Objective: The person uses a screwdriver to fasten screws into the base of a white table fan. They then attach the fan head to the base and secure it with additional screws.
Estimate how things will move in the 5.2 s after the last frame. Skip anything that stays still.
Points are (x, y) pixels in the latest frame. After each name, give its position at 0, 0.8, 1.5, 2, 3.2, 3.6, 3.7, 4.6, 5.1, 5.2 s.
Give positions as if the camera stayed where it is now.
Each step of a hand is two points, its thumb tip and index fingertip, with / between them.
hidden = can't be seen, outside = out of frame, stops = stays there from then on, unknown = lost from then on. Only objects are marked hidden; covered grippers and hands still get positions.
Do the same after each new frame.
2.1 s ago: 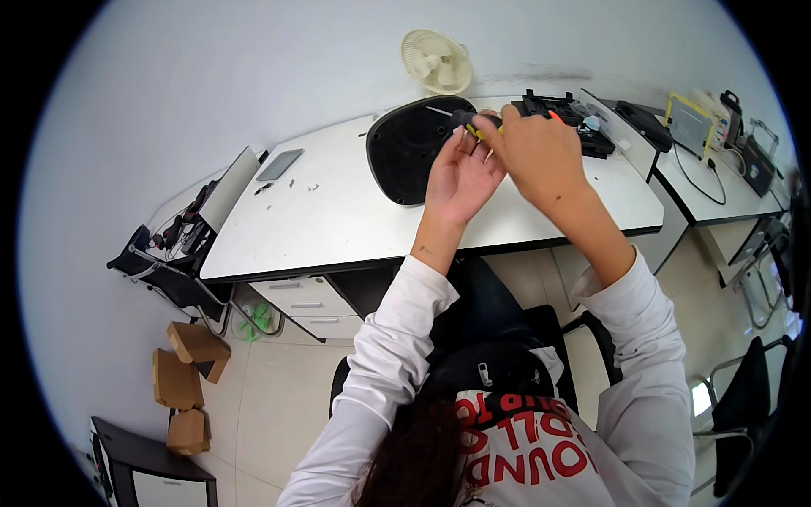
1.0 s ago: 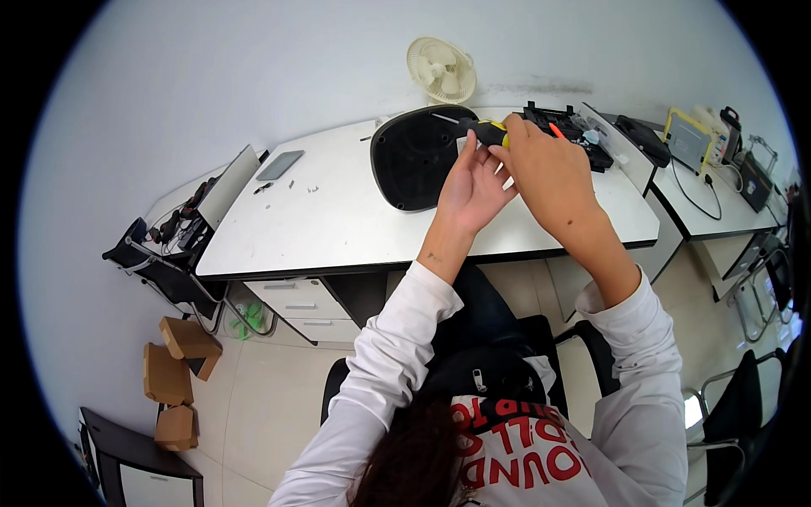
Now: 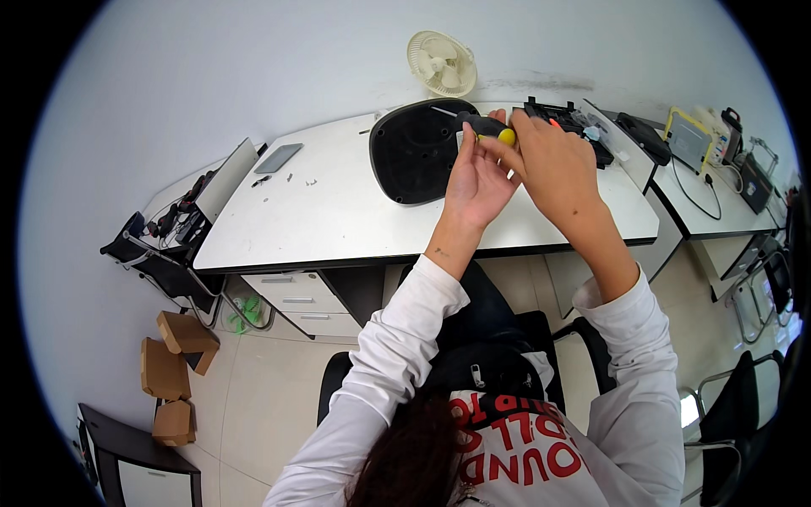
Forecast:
black and yellow screwdriver: (474, 123) (473, 125) (474, 121) (476, 126) (483, 140) (496, 158) (493, 164) (496, 189) (476, 199) (476, 199)
small silver screw: hidden hidden hidden hidden hidden (307, 182) (310, 186) (328, 146) (393, 147) (390, 150)
left hand: (470, 123)/(500, 118) (465, 125)/(493, 118) (464, 128)/(493, 118) (468, 130)/(497, 122) (364, 174)/(368, 166) (303, 194)/(301, 188) (308, 192)/(306, 185) (323, 146)/(323, 143) (384, 152)/(387, 154) (378, 153)/(384, 154)
right hand: (499, 148)/(516, 125) (501, 155)/(515, 123) (505, 145)/(524, 122) (505, 149)/(520, 131) (514, 164)/(517, 139) (532, 176)/(528, 157) (527, 180)/(524, 162) (540, 182)/(532, 184) (524, 205)/(515, 193) (526, 205)/(517, 194)

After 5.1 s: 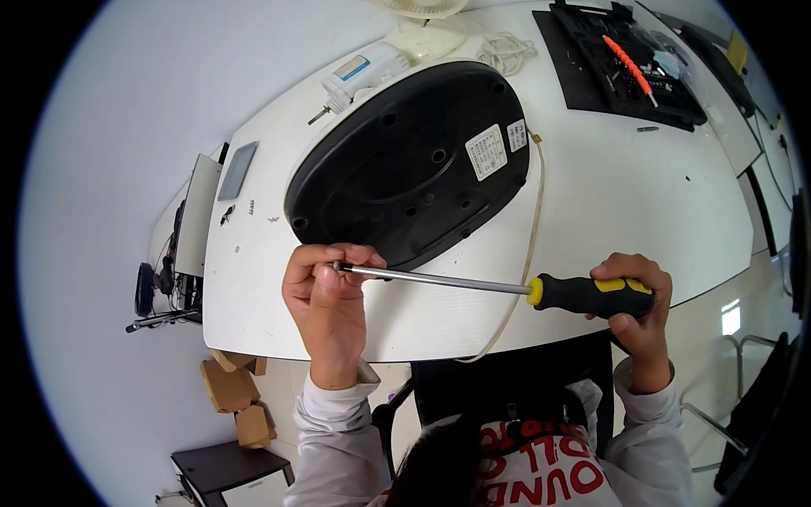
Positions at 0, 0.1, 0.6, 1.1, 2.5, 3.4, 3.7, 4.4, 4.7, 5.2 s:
black and yellow screwdriver: (522, 290) (522, 291) (515, 286) (511, 287) (515, 300) (557, 319) (552, 315) (582, 369) (563, 372) (517, 320)
black oval fan base: (411, 165) (411, 165) (411, 165) (411, 165) (411, 165) (411, 165) (408, 173) (374, 158) (372, 153) (400, 157)
small silver screw: (335, 266) (334, 263) (331, 258) (326, 256) (337, 264) (420, 273) (421, 282) (479, 362) (441, 366) (384, 289)
left hand: (324, 273)/(335, 256) (316, 269)/(330, 254) (317, 266)/(330, 252) (306, 268)/(320, 245) (319, 269)/(343, 253) (348, 256)/(329, 246) (372, 234)/(362, 214) (324, 219)/(333, 208) (322, 221)/(335, 200) (352, 214)/(364, 200)
right hand: (606, 322)/(593, 271) (610, 322)/(595, 271) (602, 314)/(588, 266) (594, 326)/(584, 278) (592, 352)/(612, 291) (608, 365)/(635, 332) (595, 347)/(621, 323) (613, 387)/(635, 364) (599, 392)/(622, 363) (556, 354)/(583, 317)

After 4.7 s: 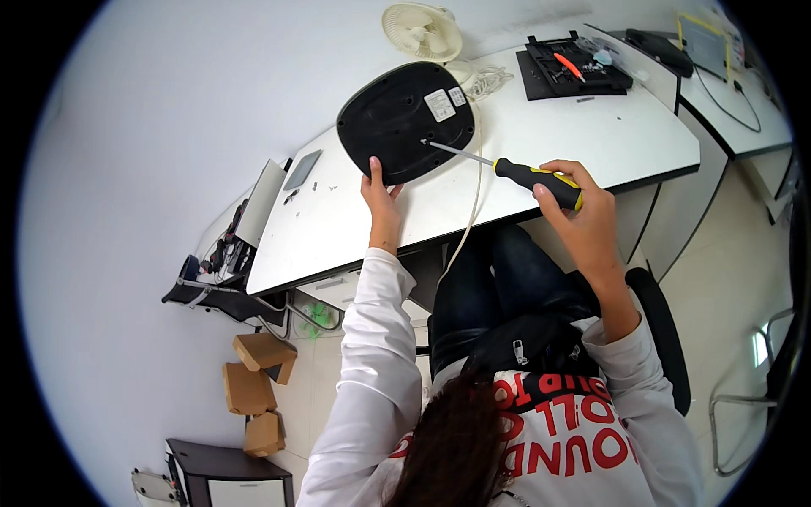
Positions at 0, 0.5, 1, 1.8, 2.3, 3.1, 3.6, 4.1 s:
black and yellow screwdriver: (503, 167) (472, 152) (467, 153) (455, 152) (450, 175) (444, 170) stops
black oval fan base: (405, 122) (423, 121) (434, 119) (433, 120) (434, 123) (418, 131) stops
small silver screw: (424, 142) (403, 136) hidden hidden hidden hidden hidden hidden
left hand: (373, 157)/(381, 160) (391, 153)/(400, 158) (401, 152)/(407, 159) (403, 155)/(409, 162) (402, 160)/(409, 163) (441, 168)/(471, 166) (435, 177)/(470, 162) (440, 173)/(479, 160)
right hand: (540, 187)/(549, 167) (501, 169)/(514, 150) (493, 168)/(508, 148) (483, 158)/(507, 153) (461, 200)/(472, 207) (487, 179)/(455, 203) (488, 177)/(448, 196) (497, 175)/(457, 189)

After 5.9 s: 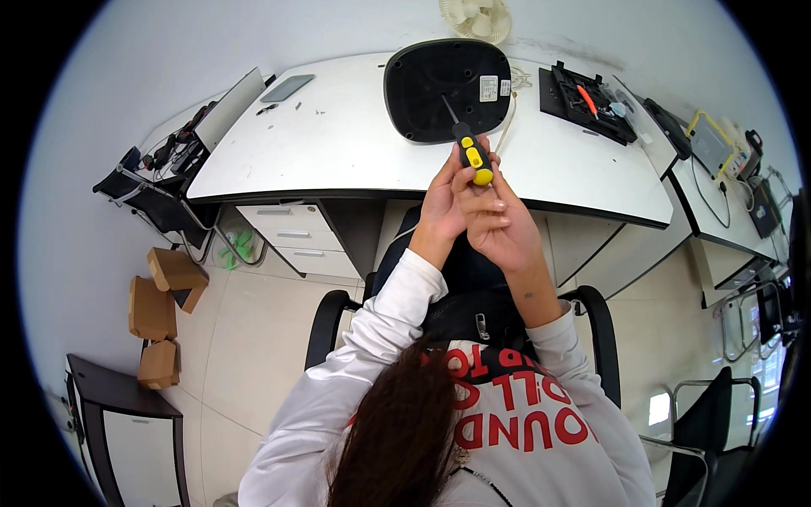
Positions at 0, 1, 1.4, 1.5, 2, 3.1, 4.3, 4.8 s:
black and yellow screwdriver: (464, 136) (462, 137) (469, 144) (470, 145) (479, 151) (478, 143) (479, 130) (484, 135)
left hand: (451, 144)/(480, 144) (451, 147)/(476, 142) (466, 152)/(476, 165) (469, 153)/(471, 169) (402, 115)/(377, 109) (405, 122)/(381, 111) stops
right hand: (501, 163)/(470, 156) (498, 163)/(477, 141) (490, 166)/(482, 164) (489, 166)/(479, 172) (491, 170)/(466, 178) (474, 167)/(476, 159) (476, 171)/(479, 145) (477, 154)/(504, 156)

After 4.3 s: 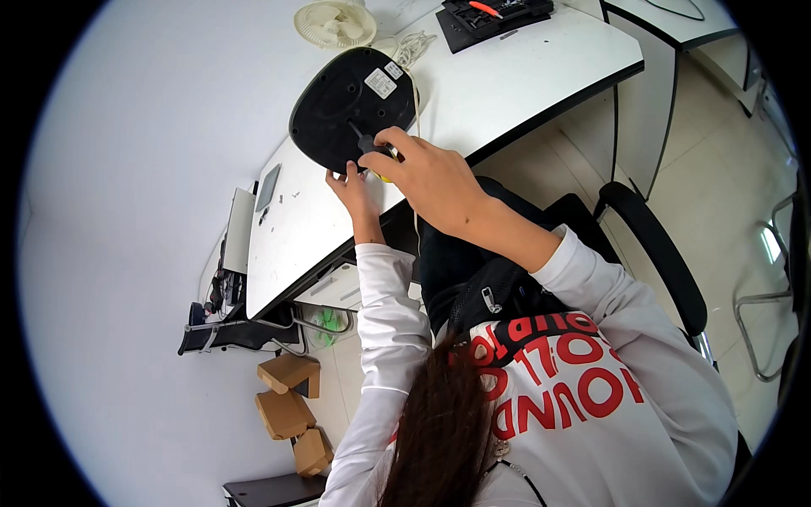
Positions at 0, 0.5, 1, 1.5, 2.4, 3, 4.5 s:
black and yellow screwdriver: (367, 144) (383, 139) (379, 145) (375, 147) (357, 158) (375, 121) (463, 182)
small silver screw: hidden hidden hidden hidden hidden (297, 197) (324, 209)
left hand: (351, 162)/(334, 163) (350, 162)/(333, 164) (353, 164)/(336, 166) (354, 165)/(334, 164) (351, 166)/(338, 165) (299, 210)/(292, 207) (332, 195)/(338, 192)
right hand: (396, 176)/(376, 157) (391, 159)/(418, 139) (379, 147)/(378, 166) (385, 136)/(374, 159) (394, 159)/(374, 182) (395, 152)/(397, 152) (499, 204)/(493, 184)

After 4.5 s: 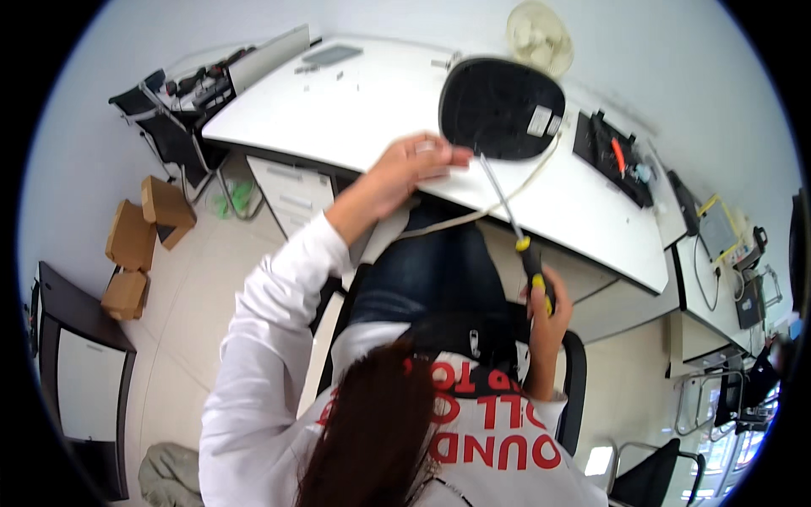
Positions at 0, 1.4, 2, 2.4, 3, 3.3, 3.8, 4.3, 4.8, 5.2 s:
black and yellow screwdriver: (523, 245) (539, 235) (551, 198) (544, 191) (535, 187) (531, 186) (521, 187) (527, 190) (523, 201) (501, 204)
black oval fan base: (502, 109) (498, 107) (492, 87) (489, 85) (491, 85) (491, 87) (492, 89) (496, 96) (496, 106) (491, 106)
small silver screw: (431, 147) (481, 165) (498, 140) (494, 138) (495, 139) (498, 142) hidden hidden hidden hidden
left hand: (449, 147)/(448, 148) (456, 137)/(442, 126) (447, 109)/(439, 109) (445, 109)/(437, 108) (446, 109)/(437, 109) (447, 110)/(438, 109) (446, 113)/(437, 110) (449, 117)/(440, 113) (452, 125)/(443, 124) (448, 134)/(432, 124)
right hand: (534, 284)/(536, 267) (554, 270)/(576, 260) (568, 222)/(582, 218) (557, 213)/(573, 209) (546, 212)/(562, 206) (540, 210)/(556, 204) (524, 220)/(546, 206) (539, 209)/(558, 203) (535, 226)/(552, 224) (514, 225)/(501, 227)

